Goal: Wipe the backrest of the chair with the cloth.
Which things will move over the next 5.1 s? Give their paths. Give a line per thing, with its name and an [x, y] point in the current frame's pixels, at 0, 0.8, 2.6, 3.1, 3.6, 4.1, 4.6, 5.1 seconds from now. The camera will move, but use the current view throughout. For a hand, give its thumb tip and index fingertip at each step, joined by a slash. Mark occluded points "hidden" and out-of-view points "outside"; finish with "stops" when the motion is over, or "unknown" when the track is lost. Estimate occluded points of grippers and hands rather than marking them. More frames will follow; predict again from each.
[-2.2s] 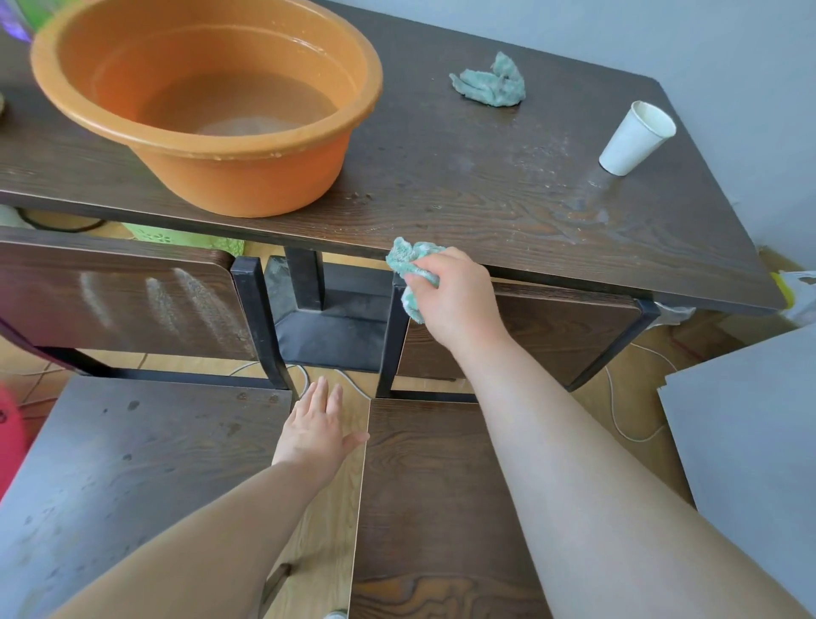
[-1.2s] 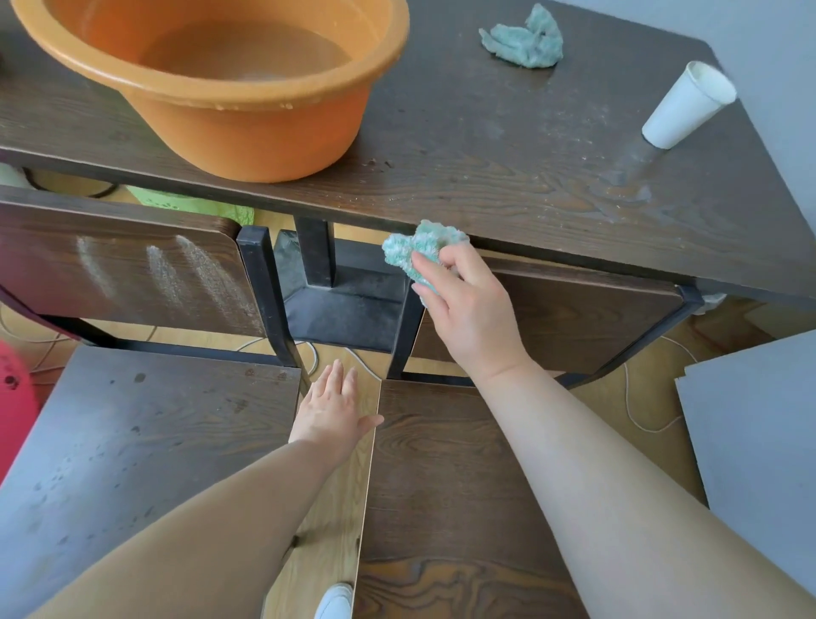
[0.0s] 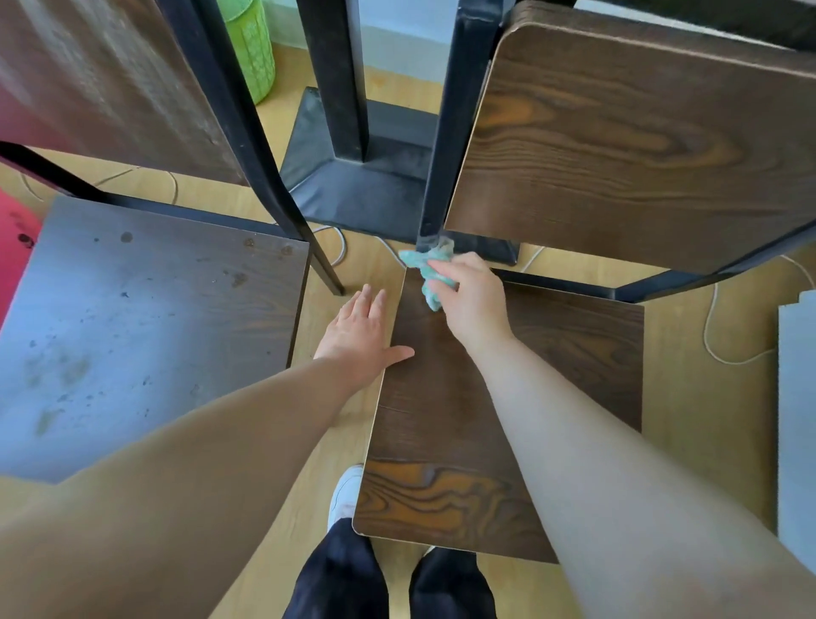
teal striped cleaning cloth: [430, 268] [580, 284] [570, 289] [561, 289] [518, 279] [473, 273] [444, 270] [442, 266]
left hand: [410, 343]/[378, 281] [436, 358]/[397, 287] stops
right hand: [436, 277]/[435, 256] [583, 288]/[584, 278] [581, 285]/[571, 286] [569, 287]/[556, 270] [527, 275]/[515, 264] [499, 266]/[485, 271] [445, 256]/[435, 250] [440, 264]/[440, 246]

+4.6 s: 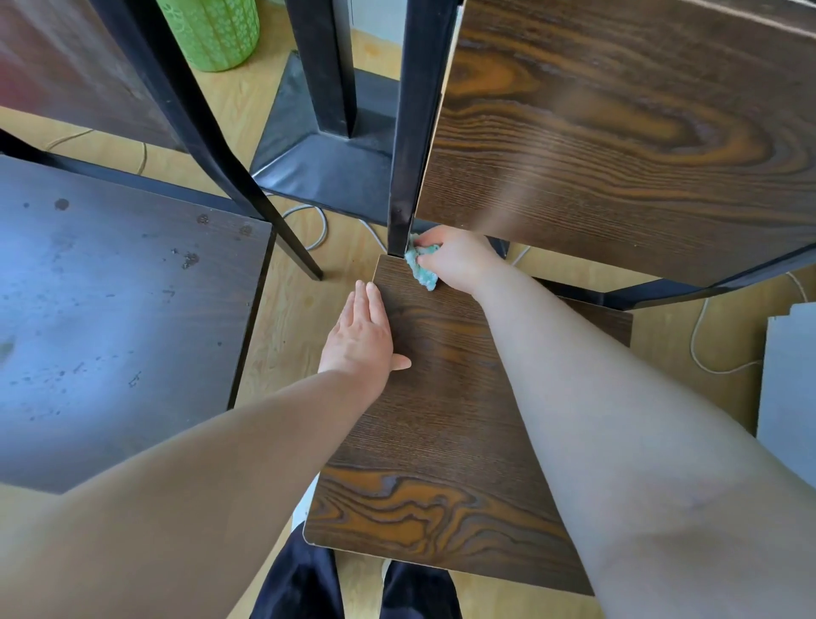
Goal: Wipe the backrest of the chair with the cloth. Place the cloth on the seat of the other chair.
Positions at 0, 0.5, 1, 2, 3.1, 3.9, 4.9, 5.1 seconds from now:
teal striped cleaning cloth: [421, 263] [420, 258] [423, 261] [506, 332] [387, 295] [324, 484] [188, 445] [109, 398]
left hand: [403, 355]/[367, 278] [402, 354]/[367, 279] [401, 355]/[367, 278] [408, 379]/[367, 307] [310, 373]/[293, 307] [288, 408]/[273, 349] [142, 440]/[123, 367] [43, 403]/[42, 327]
right hand: [422, 248]/[412, 240] [417, 256]/[418, 236] [418, 259]/[419, 239] [512, 337]/[522, 300] [398, 297]/[389, 276] [342, 492]/[320, 476] [197, 459]/[199, 415] [113, 409]/[129, 365]

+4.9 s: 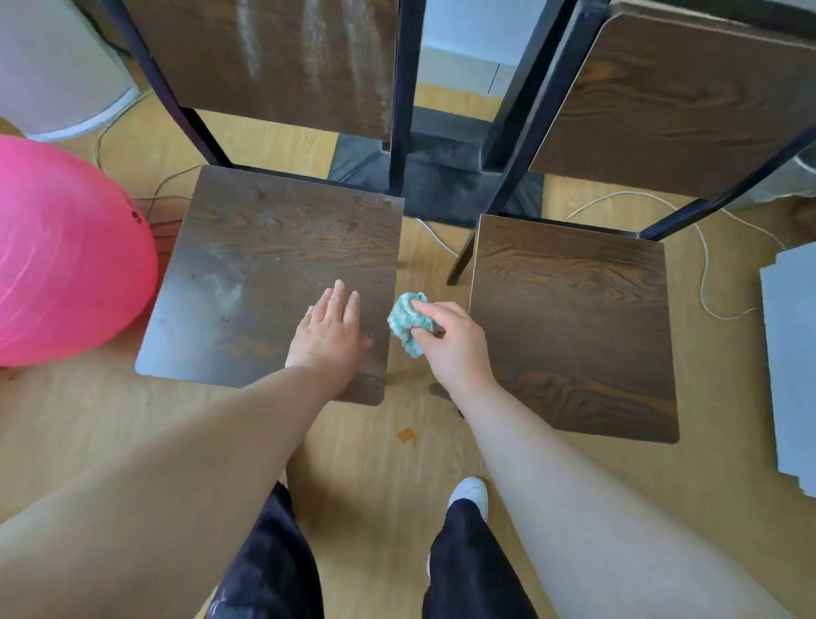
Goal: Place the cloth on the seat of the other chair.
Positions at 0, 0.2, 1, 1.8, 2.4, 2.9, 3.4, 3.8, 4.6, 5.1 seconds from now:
teal striped cleaning cloth: [409, 320] [364, 289] [262, 245] [289, 236] [295, 293] [286, 296] [296, 274] [302, 251] [280, 202] [283, 301]
left hand: [367, 330]/[349, 283] [313, 302]/[304, 257] [259, 225]/[256, 237] [228, 215]/[235, 200] [242, 293]/[247, 280] [246, 279]/[234, 298] [266, 289]/[266, 275] [252, 246]/[251, 241] [214, 198]/[215, 198] [223, 331]/[226, 326]
right hand: [418, 328]/[413, 301] [371, 293]/[374, 268] [276, 233]/[274, 232] [358, 229]/[349, 228] [343, 279]/[343, 289] [323, 268]/[319, 275] [314, 238]/[311, 238] [346, 211]/[344, 211] [354, 199]/[350, 195] [332, 336]/[332, 335]

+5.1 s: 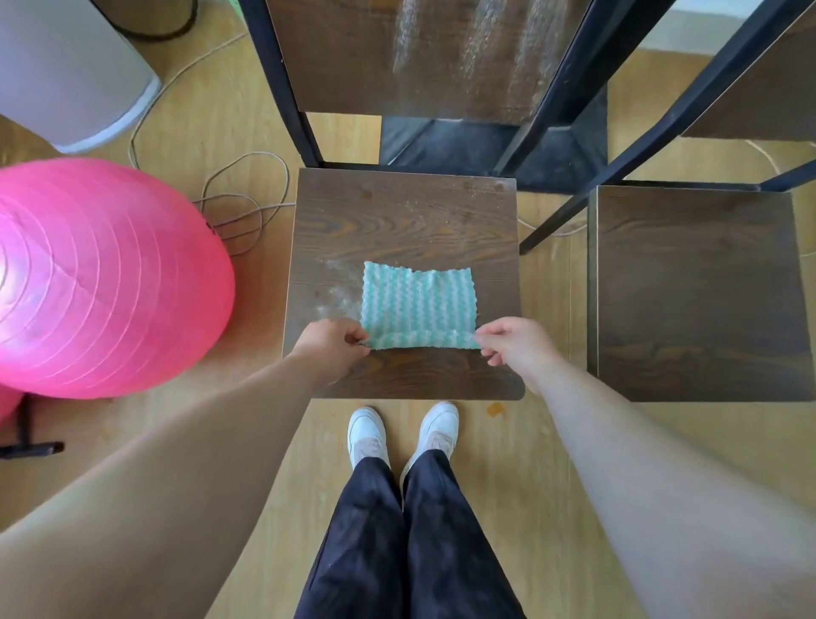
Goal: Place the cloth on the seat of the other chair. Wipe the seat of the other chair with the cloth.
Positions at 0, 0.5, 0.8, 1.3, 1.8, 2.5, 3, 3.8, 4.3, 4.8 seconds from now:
teal striped cleaning cloth: [420, 308] [418, 303] [419, 289] [417, 288] [420, 289] [428, 292] [414, 283] [396, 292] [421, 274] [509, 189]
left hand: [364, 346]/[363, 340] [360, 313]/[363, 308] [363, 266]/[361, 264] [352, 273]/[338, 259] [327, 295]/[311, 254] [323, 301]/[306, 260] [322, 297]/[305, 256] [316, 298]/[297, 258] [325, 290]/[304, 252] [331, 262]/[306, 226]
right hand: [478, 339]/[477, 337] [479, 316]/[476, 308] [475, 265]/[475, 259] [469, 286]/[484, 300] [475, 294]/[478, 303] [459, 295]/[477, 291] [440, 275]/[440, 260] [393, 292]/[418, 274] [436, 268]/[438, 261] [522, 183]/[527, 181]

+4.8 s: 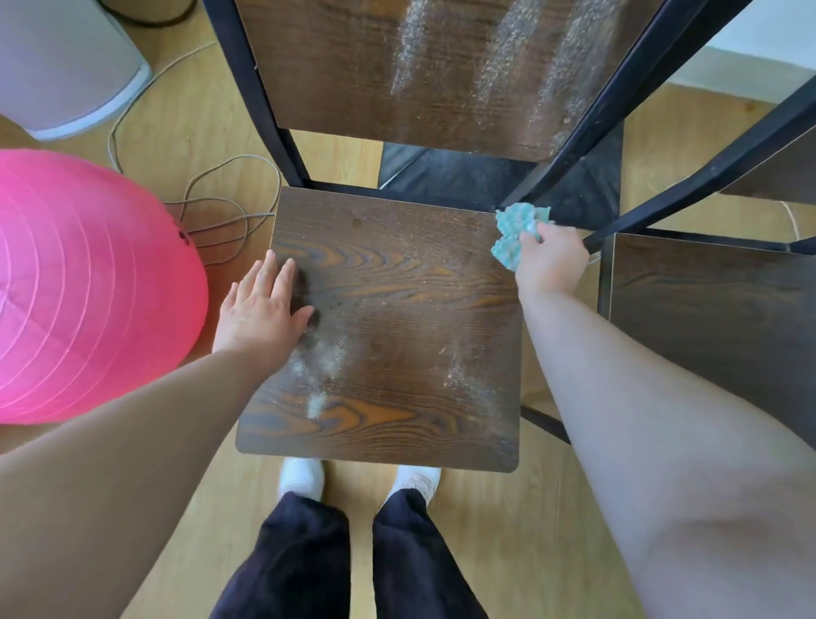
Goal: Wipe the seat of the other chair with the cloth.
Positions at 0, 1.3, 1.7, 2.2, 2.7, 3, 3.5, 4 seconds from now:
teal striped cleaning cloth: [518, 232] [291, 214] [276, 269] [263, 412] [298, 306] [289, 206] [288, 218] [276, 376]
left hand: [307, 301]/[282, 257] [240, 278]/[227, 233] [228, 288]/[214, 243] [234, 320]/[221, 272] [241, 320]/[224, 276] [238, 303]/[222, 261] [231, 292]/[216, 250] [248, 292]/[235, 246]
right hand: [533, 228]/[538, 225] [293, 212]/[298, 191] [287, 268]/[287, 275] [276, 415]/[260, 404] [310, 307]/[304, 301] [299, 199]/[301, 199] [294, 216]/[305, 218] [293, 373]/[277, 367]

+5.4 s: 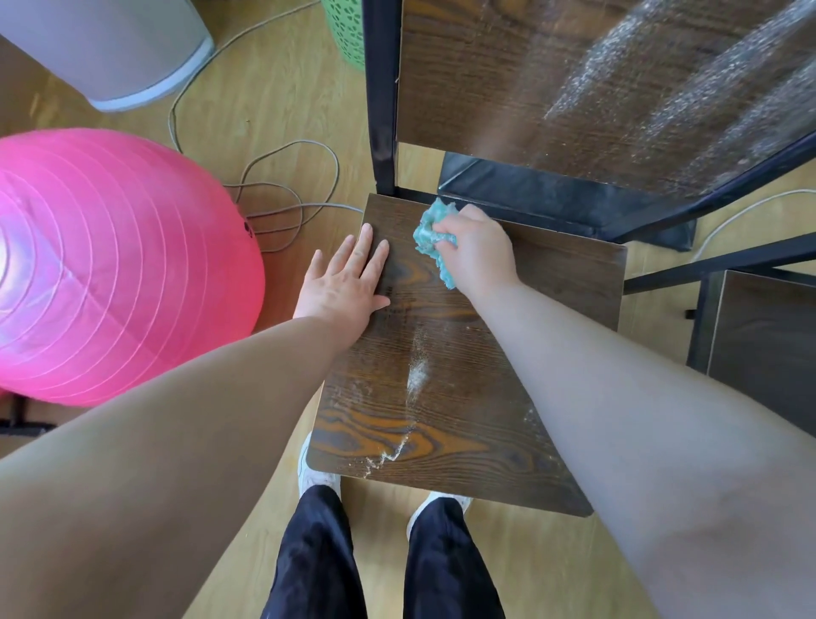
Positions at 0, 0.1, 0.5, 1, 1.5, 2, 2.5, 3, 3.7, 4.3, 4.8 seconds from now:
teal striped cleaning cloth: [436, 237] [429, 259] [413, 352] [388, 437] [431, 215] [403, 226] [356, 299] [334, 446] [496, 227] [437, 388] [546, 316]
left hand: [384, 290]/[380, 234] [384, 291]/[380, 235] [385, 293]/[380, 236] [383, 294]/[380, 236] [384, 296]/[380, 237] [370, 299]/[349, 231] [331, 304]/[318, 247] [338, 315]/[331, 260] [383, 293]/[381, 236] [382, 297]/[378, 242] [382, 297]/[378, 242]
right hand: [441, 235]/[439, 222] [436, 259]/[431, 247] [426, 361]/[415, 345] [405, 455]/[394, 443] [437, 206]/[433, 198] [410, 228]/[405, 212] [362, 308]/[352, 298] [350, 469]/[331, 450] [502, 220]/[506, 211] [453, 410]/[439, 392] [558, 322]/[549, 312]

